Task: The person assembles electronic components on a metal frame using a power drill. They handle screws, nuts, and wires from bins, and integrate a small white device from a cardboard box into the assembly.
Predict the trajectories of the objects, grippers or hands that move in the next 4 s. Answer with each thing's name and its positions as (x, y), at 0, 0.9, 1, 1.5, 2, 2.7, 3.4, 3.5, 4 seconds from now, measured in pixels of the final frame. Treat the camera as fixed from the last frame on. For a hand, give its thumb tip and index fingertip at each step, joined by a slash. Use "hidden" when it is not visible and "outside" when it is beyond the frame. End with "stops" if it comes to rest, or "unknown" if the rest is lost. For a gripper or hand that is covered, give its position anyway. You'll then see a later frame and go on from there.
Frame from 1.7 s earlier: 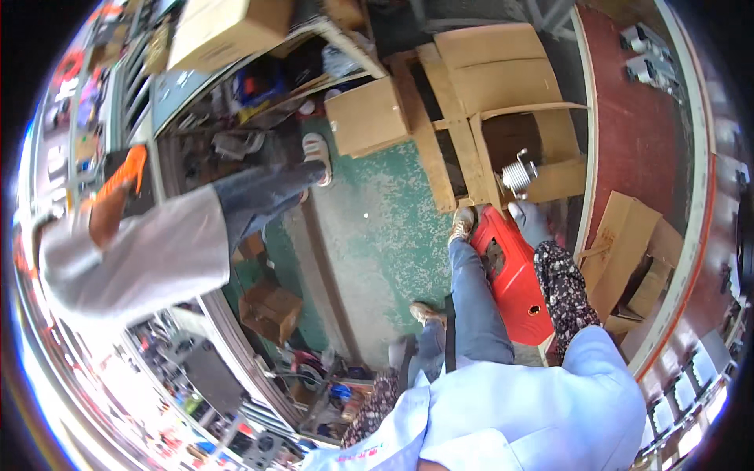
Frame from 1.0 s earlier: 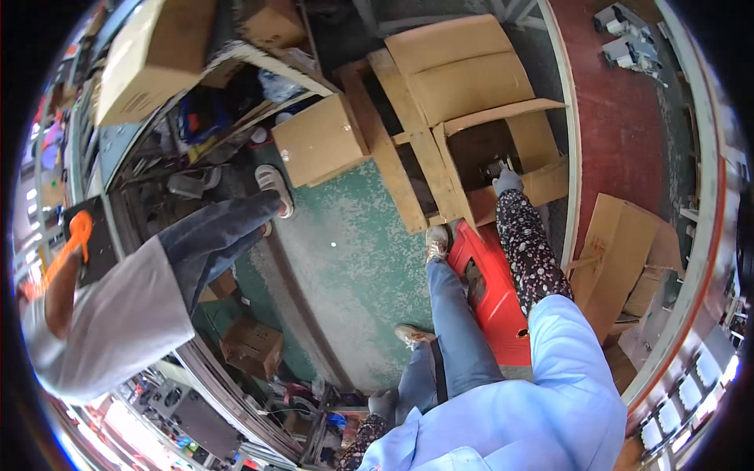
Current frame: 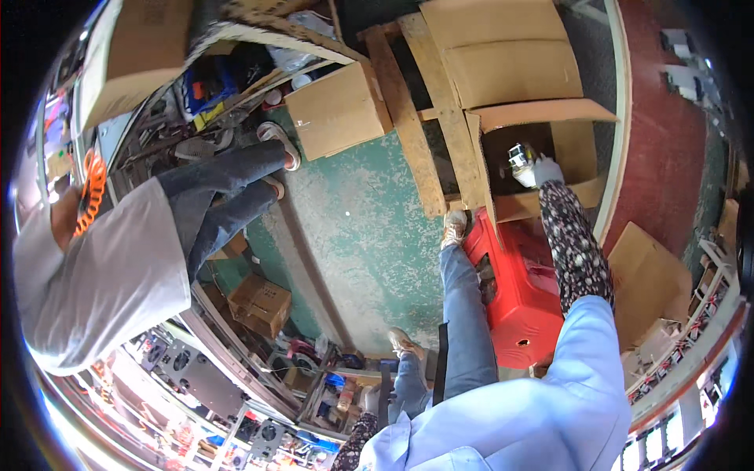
silver coil inductor: (522, 165) (297, 412) (284, 427) (211, 449) (199, 399) (210, 385) stops
pneumatic screwdriver with orange hose: hidden hidden hidden hidden (159, 331) (158, 305) (185, 416) (201, 414) (242, 409)
red and black wire bundle: hidden hidden hidden hidden (216, 399) (216, 399) (228, 385) (223, 395) (223, 395)
left hand: (385, 386)/(388, 384) (307, 396)/(302, 383) (285, 410)/(284, 398) (215, 437)/(212, 435) (210, 392)/(211, 384) (225, 376)/(225, 369) (227, 397)/(228, 394) (229, 411)/(229, 409) (248, 353)/(244, 349)
right hand: (533, 170)/(538, 166) (319, 374)/(326, 379) (290, 390)/(301, 391) (212, 422)/(216, 417) (144, 328)/(142, 324) (158, 304)/(151, 302) (188, 427)/(197, 418) (201, 426)/(211, 420) (233, 424)/(245, 418)

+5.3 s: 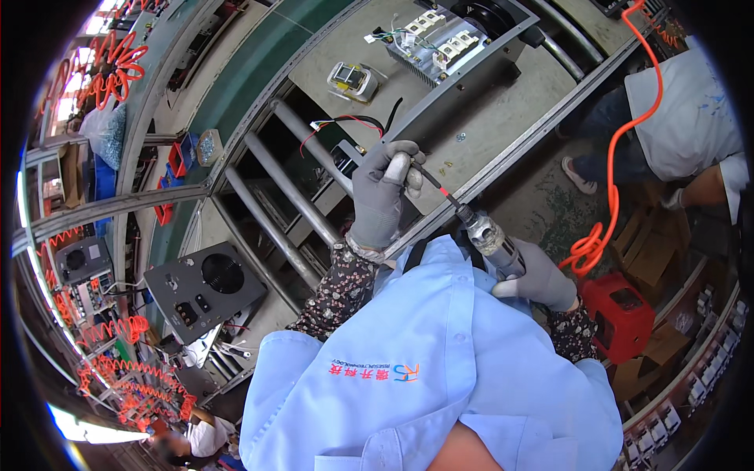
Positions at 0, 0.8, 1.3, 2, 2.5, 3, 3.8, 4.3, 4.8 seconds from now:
silver coil inductor: (353, 81) (353, 81) (366, 76) (382, 70) (426, 138) (424, 137) (416, 115) (411, 101) (411, 101)
pneumatic screwdriver with orange hose: (492, 244) (490, 212) (507, 217) (519, 236) (520, 246) (521, 247) (501, 212) (494, 206) (493, 206)
small brass screw: (413, 164) (427, 130) (454, 137) (472, 157) hidden hidden hidden hidden hidden
left hand: (403, 155)/(415, 146) (356, 124)/(366, 122) (380, 75)/(343, 66) (346, 60)/(377, 66) (406, 112)/(418, 126) (410, 111)/(420, 124) (398, 101)/(395, 99) (456, 193)/(459, 176) (475, 151)/(474, 143)
right hand: (498, 292)/(494, 262) (482, 244)/(494, 228) (492, 246)/(506, 227) (499, 253)/(515, 231) (498, 260)/(515, 238) (499, 262)/(517, 238) (486, 229)/(502, 208) stops

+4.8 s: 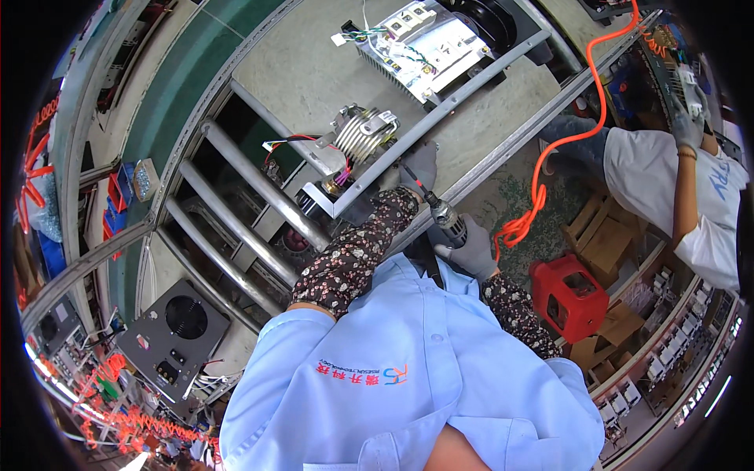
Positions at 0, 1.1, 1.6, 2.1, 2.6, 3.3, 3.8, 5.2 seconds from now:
silver coil inductor: (362, 134) (362, 134) (383, 142) stops
pneumatic screwdriver with orange hose: (448, 220) (461, 224) (472, 230) (471, 236) stops
left hand: (430, 160)/(430, 151) (298, 172)/(301, 162) (397, 160)/(398, 152) (403, 160)/(401, 153) stops
right hand: (437, 248)/(455, 223) (446, 251)/(463, 229) (454, 256)/(472, 231) (453, 262)/(471, 236) (454, 262)/(472, 234) (455, 264)/(475, 240) (461, 272)/(475, 242) (462, 277)/(474, 243)

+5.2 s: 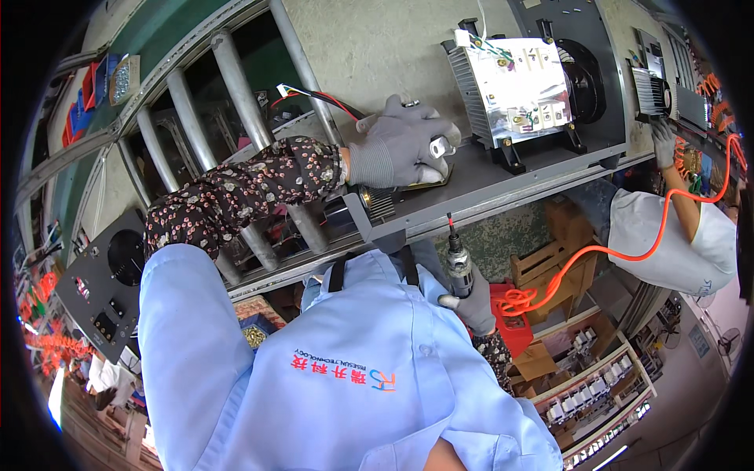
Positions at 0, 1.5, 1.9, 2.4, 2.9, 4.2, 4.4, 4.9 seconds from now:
silver coil inductor: (428, 154) (420, 140) stops
pneumatic screwdriver with orange hose: (459, 268) (456, 258) (453, 263) (446, 262) (446, 258) (400, 230) stops
small brass screw: hidden hidden (425, 168) (426, 178) (440, 166) hidden hidden hidden
left hand: (436, 178)/(438, 175) (411, 190)/(419, 183) (418, 164)/(421, 160) (422, 175)/(429, 166) (437, 217)/(441, 188) (345, 52)/(351, 49) (339, 56)/(349, 52) (327, 57)/(347, 55)
right hand: (438, 300)/(456, 268) (436, 284)/(453, 268) (434, 289)/(451, 272) (431, 294)/(445, 272) (430, 293)/(438, 263) (387, 262)/(401, 238) (391, 260)/(407, 236) (393, 259)/(412, 234)

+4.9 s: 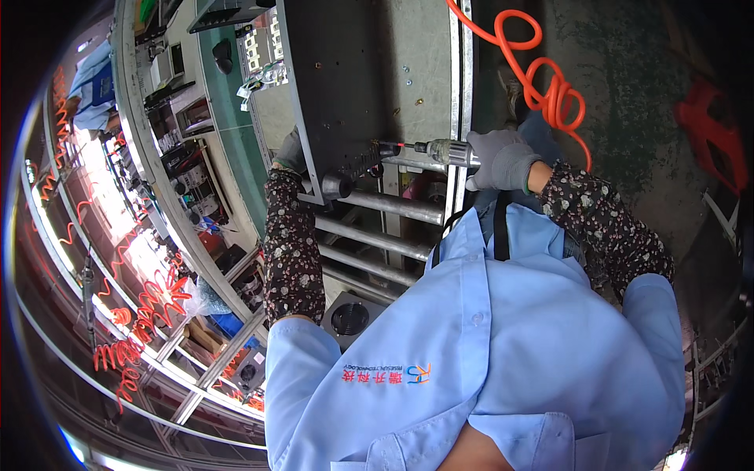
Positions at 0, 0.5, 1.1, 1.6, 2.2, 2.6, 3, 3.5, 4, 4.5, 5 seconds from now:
pneumatic screwdriver with orange hose: (456, 153) (457, 149) (465, 148) (472, 148) (488, 144) (507, 141) (506, 145) (507, 147) stops
red and black wire bundle: (315, 168) (315, 168) (315, 168) (315, 168) (315, 168) (315, 168) (329, 165) (334, 147) (348, 138) stops
left hand: (316, 140)/(321, 125) (324, 133)/(328, 121) (406, 99)/(407, 88) (426, 76)/(421, 77) (446, 77)/(448, 80) (393, 168)/(398, 170) (388, 136)/(393, 132) (409, 135)/(409, 131) (423, 134)/(423, 125) (423, 128)/(422, 122) (421, 127)/(424, 120)
right hand: (476, 185)/(479, 147) (476, 181)/(480, 142) (481, 180)/(483, 143) (486, 180)/(492, 145) (495, 178)/(502, 141) (513, 181)/(518, 140) (509, 187)/(514, 142) (506, 188)/(514, 141) (517, 187)/(521, 141) (514, 188)/(517, 144) (516, 187)/(515, 146)

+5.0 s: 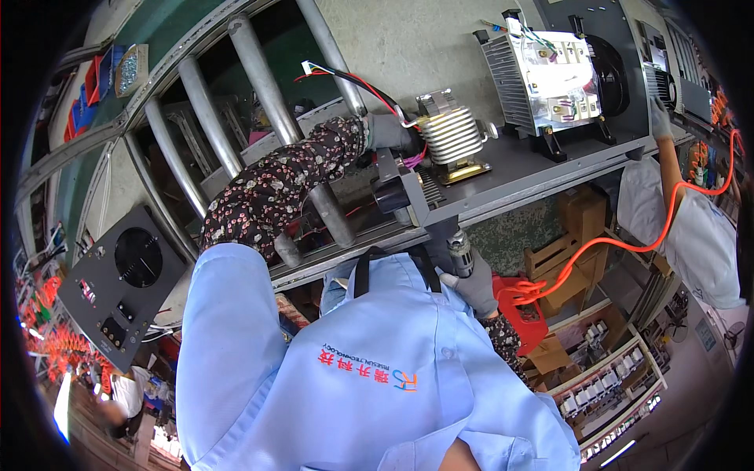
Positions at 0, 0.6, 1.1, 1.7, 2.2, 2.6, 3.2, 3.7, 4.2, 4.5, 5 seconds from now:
silver coil inductor: (450, 135) (450, 135) (450, 135) (450, 135) (450, 135) (450, 135) (450, 135) (450, 135) (450, 135) (450, 135) (464, 153)
pneumatic screwdriver with orange hose: (459, 253) (458, 252) (459, 251) (478, 257) (517, 182) (521, 176) hidden hidden hidden hidden hidden
red and black wire bundle: (366, 87) (364, 87) (363, 86) (363, 88) (364, 91) (362, 94) (391, 103) (391, 103) (391, 103) (391, 103) hidden
black oval pad: hidden hidden hidden hidden hidden hidden outside outside (496, 82) (504, 173) (484, 205)
left hand: (396, 145)/(403, 144) (394, 145)/(395, 142) (398, 139)/(402, 138) (403, 139)/(410, 133) (342, 157)/(347, 144) (349, 45)/(350, 36) outside outside (467, 71)/(485, 67) (462, 74)/(447, 54) (477, 110)/(452, 126)
right hand: (441, 278)/(457, 250) (440, 277)/(454, 253) (440, 276)/(455, 253) (471, 274)/(487, 249) (517, 195)/(519, 172) (526, 182)/(527, 158) (516, 212)/(519, 193) (620, 163)/(608, 135) (528, 111)/(517, 68) (535, 178)/(522, 152) (512, 204)/(491, 199)

